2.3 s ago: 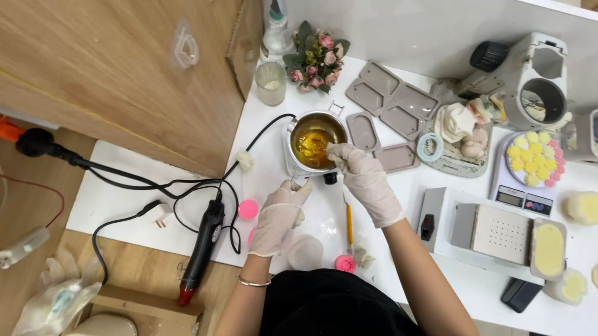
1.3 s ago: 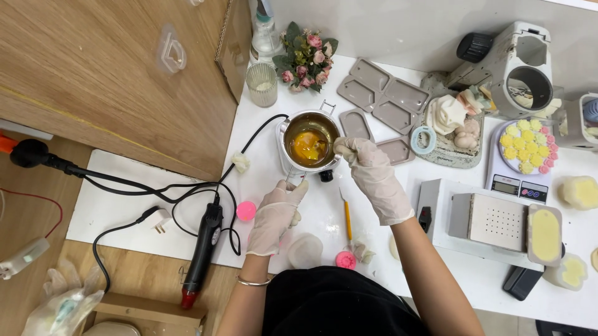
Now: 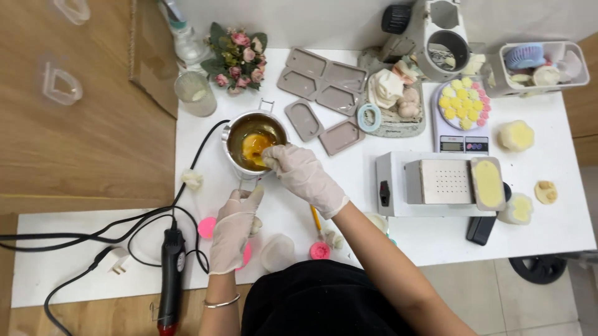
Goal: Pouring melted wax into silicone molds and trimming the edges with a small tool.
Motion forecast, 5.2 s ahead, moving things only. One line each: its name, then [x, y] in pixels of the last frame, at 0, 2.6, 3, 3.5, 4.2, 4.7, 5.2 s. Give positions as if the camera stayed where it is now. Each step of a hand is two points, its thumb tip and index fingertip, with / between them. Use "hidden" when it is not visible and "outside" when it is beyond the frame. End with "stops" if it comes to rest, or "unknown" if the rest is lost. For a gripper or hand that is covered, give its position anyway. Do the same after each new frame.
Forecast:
metal stirring spoon: [259, 157] [290, 169] stops
white wax slab: [388, 87] [428, 78] [434, 91] [416, 98] [447, 207] [383, 296] [335, 295]
left hand: [262, 190]/[257, 199] [459, 84]/[456, 75] [469, 84]/[464, 78] [415, 84]/[409, 87] [430, 198]/[424, 192] [414, 289]/[401, 287] [358, 282]/[356, 282]

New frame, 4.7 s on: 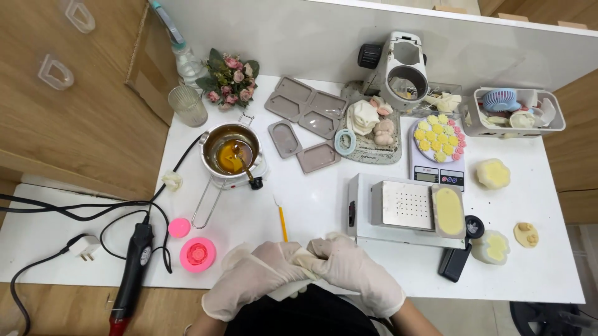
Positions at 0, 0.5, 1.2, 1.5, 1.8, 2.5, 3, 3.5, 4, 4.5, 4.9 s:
metal stirring spoon: [243, 164] [243, 164] [243, 164] [243, 164] [243, 164] [243, 164] [243, 164] [239, 160] [253, 155] [242, 163] [241, 163]
white wax slab: [292, 279] [249, 273] [208, 226] [221, 233] [226, 222] [379, 119] [371, 111] [363, 120] stops
left hand: [316, 271]/[310, 271] [267, 260]/[268, 261] [222, 212]/[227, 200] [225, 232]/[228, 215] [227, 225]/[226, 202] [227, 231]/[223, 220] [213, 236]/[198, 226] [222, 197]/[214, 193] [225, 192]/[236, 206] stops
right hand: [302, 257]/[315, 259] [256, 244]/[267, 261] [232, 156]/[237, 172] [235, 162]/[232, 159] [235, 169]/[238, 168] [381, 125]/[389, 121] [370, 124]/[376, 112] [235, 177]/[234, 169] [257, 142]/[248, 146] [244, 166]/[238, 162] [247, 159]/[239, 157]

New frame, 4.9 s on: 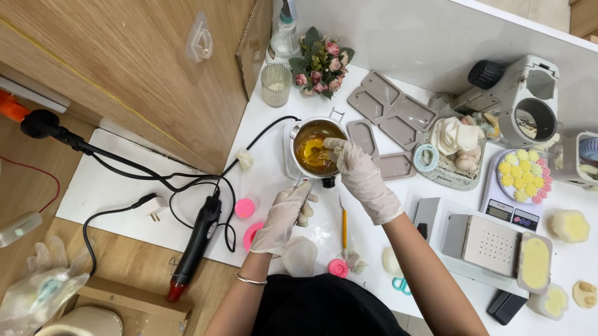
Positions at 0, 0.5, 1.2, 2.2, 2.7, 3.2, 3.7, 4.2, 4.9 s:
metal stirring spoon: [322, 151] [338, 145] [325, 150] [327, 151] [323, 151] [324, 153] [326, 153] [325, 149] [315, 146]
right hand: [341, 153]/[332, 147] [357, 146]/[349, 139] [341, 150]/[332, 146] [345, 150]/[333, 144] [336, 152]/[327, 146] [338, 152]/[329, 146] [339, 151]/[332, 145] [333, 151]/[326, 141] [328, 153]/[323, 144]

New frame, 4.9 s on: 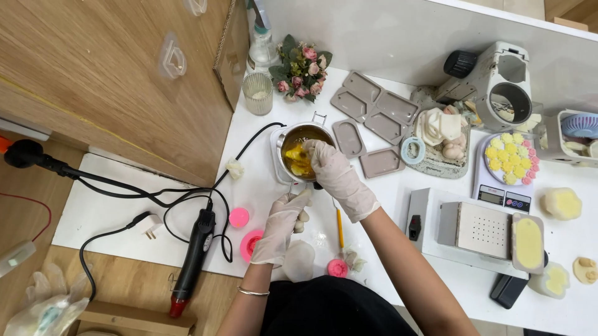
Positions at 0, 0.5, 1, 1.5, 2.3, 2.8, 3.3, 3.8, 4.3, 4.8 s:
metal stirring spoon: [303, 152] [310, 154] [324, 157] [341, 162] [341, 162] [341, 162] [341, 162] hidden hidden hidden
grey silicone mold with hexagonal cavity: [381, 161] [381, 161] [381, 161] [384, 161] [359, 221] [323, 193] [312, 185] [308, 190] [306, 184] [305, 181]
left hand: [307, 192]/[306, 204] [309, 192]/[307, 204] [307, 195]/[301, 195] [302, 209]/[281, 189] [359, 185]/[364, 182] [320, 152]/[328, 157] [310, 153]/[312, 162] [308, 159]/[309, 168] [308, 155]/[311, 163] [308, 153]/[307, 162]
right hand: [315, 157]/[310, 149] [322, 153]/[315, 148] [340, 161]/[337, 151] [397, 164]/[393, 170] [375, 193]/[374, 192] [339, 164]/[337, 162] [323, 160]/[317, 161] [318, 161]/[321, 163] [323, 153]/[320, 150] [316, 157]/[314, 156]

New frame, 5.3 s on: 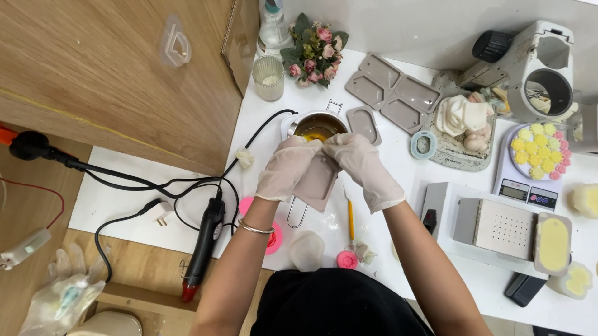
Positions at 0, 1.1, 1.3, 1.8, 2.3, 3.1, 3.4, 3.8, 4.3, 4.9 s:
grey silicone mold with hexagonal cavity: [317, 179] [328, 170] [328, 169] [330, 168] [324, 167] [319, 162] [319, 163] [322, 160] [315, 166] [314, 160]
left hand: [317, 143]/[311, 153] [314, 141]/[319, 143] [312, 138]/[312, 147] [313, 140]/[312, 155] [311, 136]/[310, 153] [308, 131]/[307, 145] [308, 131]/[310, 144] [307, 126]/[311, 142] [306, 125]/[307, 148] [300, 133]/[298, 133]
right hand: [324, 149]/[324, 152] [331, 149]/[329, 151] [333, 148]/[331, 150] [336, 145]/[337, 145] [340, 137]/[337, 143] [327, 139]/[329, 143] [328, 135]/[330, 140] [328, 130]/[328, 126] [316, 145]/[315, 138] [338, 130]/[333, 130]

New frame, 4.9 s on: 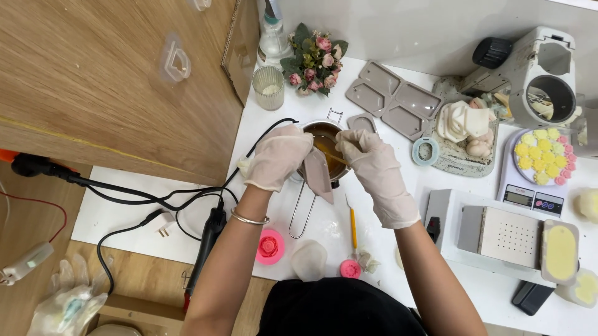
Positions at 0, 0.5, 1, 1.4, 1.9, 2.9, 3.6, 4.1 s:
grey silicone mold with hexagonal cavity: [318, 173] [369, 160] [355, 151] [345, 188] [346, 199] [324, 154] [306, 153] [313, 160]
left hand: [304, 146]/[302, 146] [305, 123]/[301, 145] [328, 110]/[303, 74] [323, 114]/[301, 79] [325, 169]/[329, 160] [316, 137]/[324, 130] [299, 129]/[299, 124] [305, 129]/[307, 130]
right hand: [341, 144]/[336, 144] [372, 163]/[374, 146] [372, 163]/[373, 150] [357, 178]/[354, 162] [344, 237]/[348, 214] [327, 140]/[334, 139] [339, 144]/[339, 143] [320, 150]/[320, 143]

